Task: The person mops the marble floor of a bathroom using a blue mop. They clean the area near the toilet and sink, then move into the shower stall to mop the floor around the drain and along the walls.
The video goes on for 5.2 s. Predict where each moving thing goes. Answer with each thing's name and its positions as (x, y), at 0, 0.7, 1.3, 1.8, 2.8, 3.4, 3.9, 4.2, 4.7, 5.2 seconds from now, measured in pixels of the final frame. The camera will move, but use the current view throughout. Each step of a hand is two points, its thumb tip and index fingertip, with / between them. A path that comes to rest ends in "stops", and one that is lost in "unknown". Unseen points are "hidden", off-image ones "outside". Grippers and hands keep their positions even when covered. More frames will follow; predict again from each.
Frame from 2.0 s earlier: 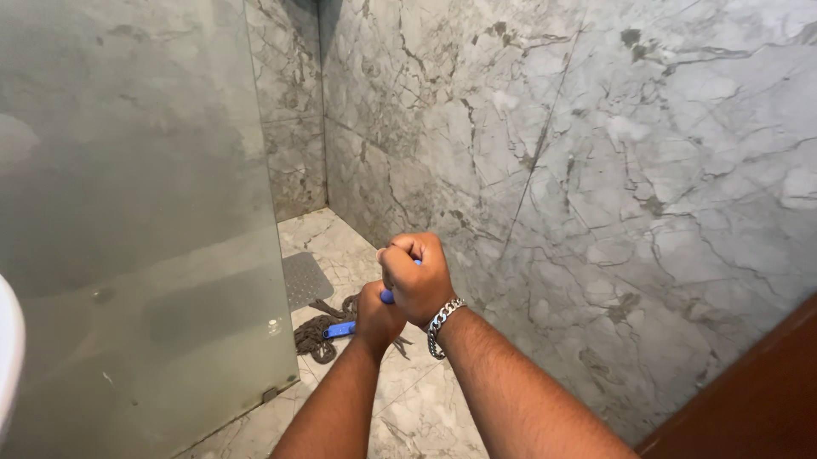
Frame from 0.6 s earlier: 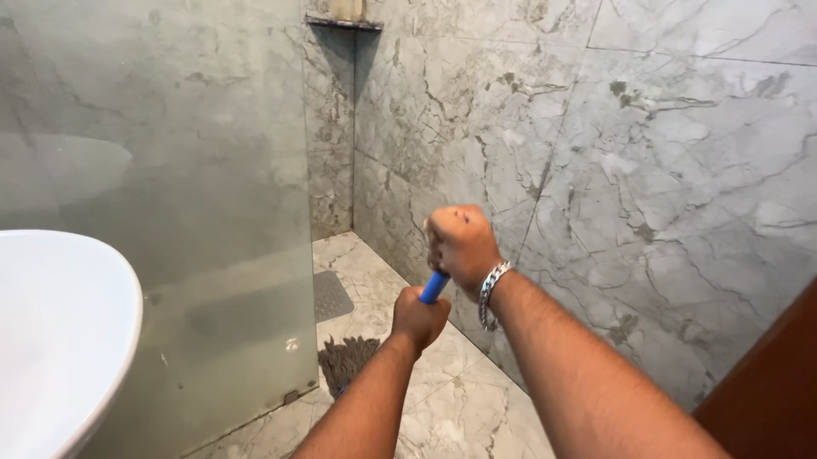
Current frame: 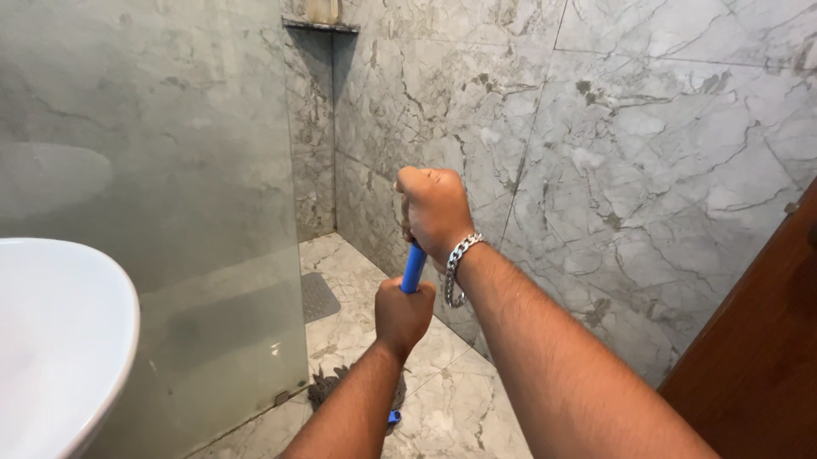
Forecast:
blue-handled string mop: (410, 282) (377, 302) (383, 281) (384, 277) (402, 275) (393, 278) (396, 286) (390, 273) (382, 261) (375, 261)
left hand: (425, 283)/(421, 300) (398, 283)/(398, 274) (409, 276)/(409, 284) (410, 279)/(409, 283) (419, 284)/(414, 299) (413, 284)/(409, 298) (417, 283)/(420, 291) (415, 271)/(414, 279) (405, 260)/(407, 266) (405, 261)/(406, 260)
right hand: (401, 176)/(405, 197) (355, 224)/(366, 250) (380, 220)/(390, 243) (386, 234)/(395, 252) (389, 187)/(394, 207) (374, 180)/(388, 205) (385, 219)/(399, 242) (380, 211)/(395, 233) stops

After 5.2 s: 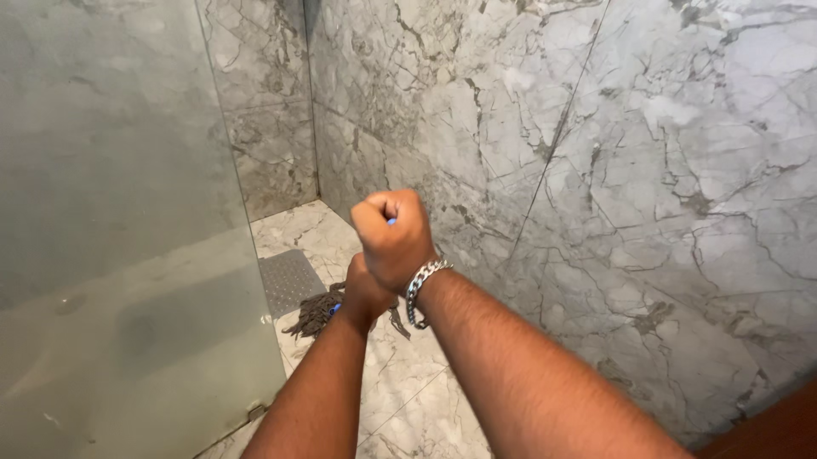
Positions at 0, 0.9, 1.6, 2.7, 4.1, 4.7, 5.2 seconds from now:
blue-handled string mop: (365, 273) (432, 316) (514, 359) (457, 296) (500, 317) (498, 404) (492, 381)
left hand: (407, 264)/(408, 262) (457, 312)/(444, 329) (530, 332)/(520, 369) (507, 278)/(505, 266) (507, 302)/(492, 327) (501, 347)/(488, 387) (504, 344)/(490, 370)
right hand: (363, 213)/(383, 239) (423, 181)/(450, 236) (535, 154)/(554, 245) (485, 231)/(499, 263) (529, 171)/(554, 225) (462, 300)/(479, 382) (498, 397)/(554, 387)

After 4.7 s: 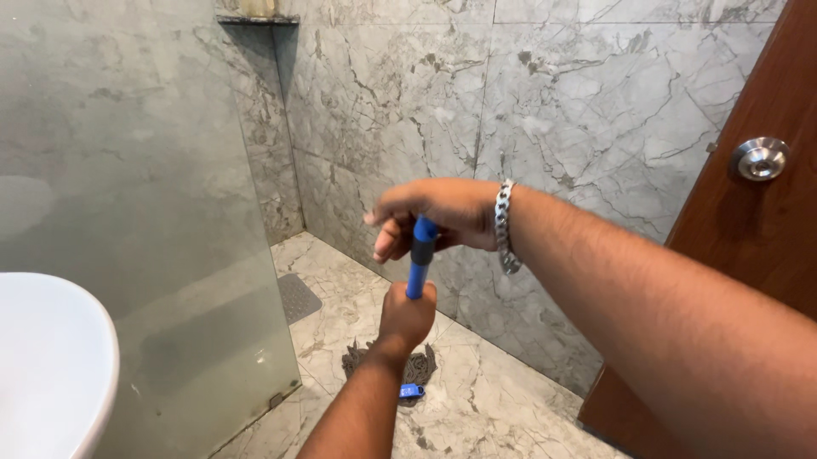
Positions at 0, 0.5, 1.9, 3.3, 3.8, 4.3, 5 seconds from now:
blue-handled string mop: (415, 288) (417, 289) (421, 252) (405, 273) (391, 302) (391, 311) (375, 284)
left hand: (429, 282)/(425, 309) (432, 283)/(428, 303) (432, 256)/(427, 267) (416, 276)/(413, 289) (405, 297)/(402, 311) (400, 305)/(401, 310) (387, 284)/(387, 292)
right hand: (371, 210)/(384, 243) (401, 263)/(428, 264) (419, 221)/(429, 218) (394, 219)/(407, 215) (370, 267)/(392, 255) (392, 297)/(403, 297) (379, 267)/(387, 253)

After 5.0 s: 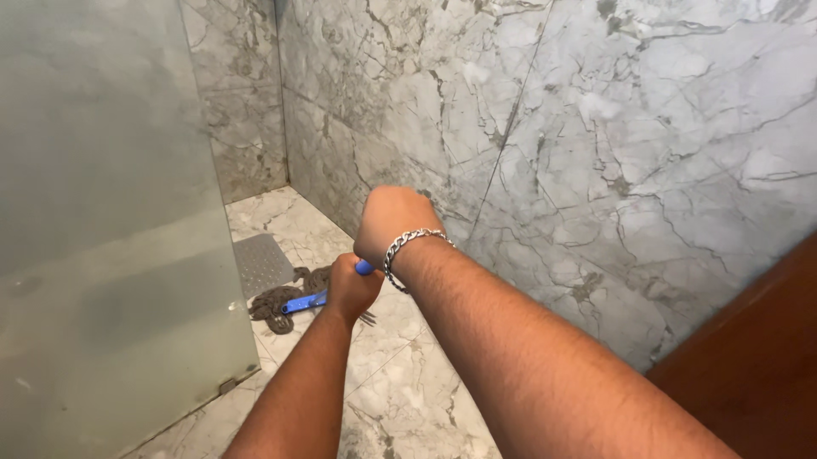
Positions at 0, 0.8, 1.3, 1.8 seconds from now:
blue-handled string mop: (361, 269) (347, 249) (314, 280) (428, 277)
left hand: (377, 267)/(376, 276) (371, 244)/(366, 251) (374, 274)/(367, 278) (440, 271)/(434, 289)
right hand: (370, 254)/(383, 236) (348, 240)/(369, 222) (357, 263)/(361, 257) (462, 222)/(480, 228)

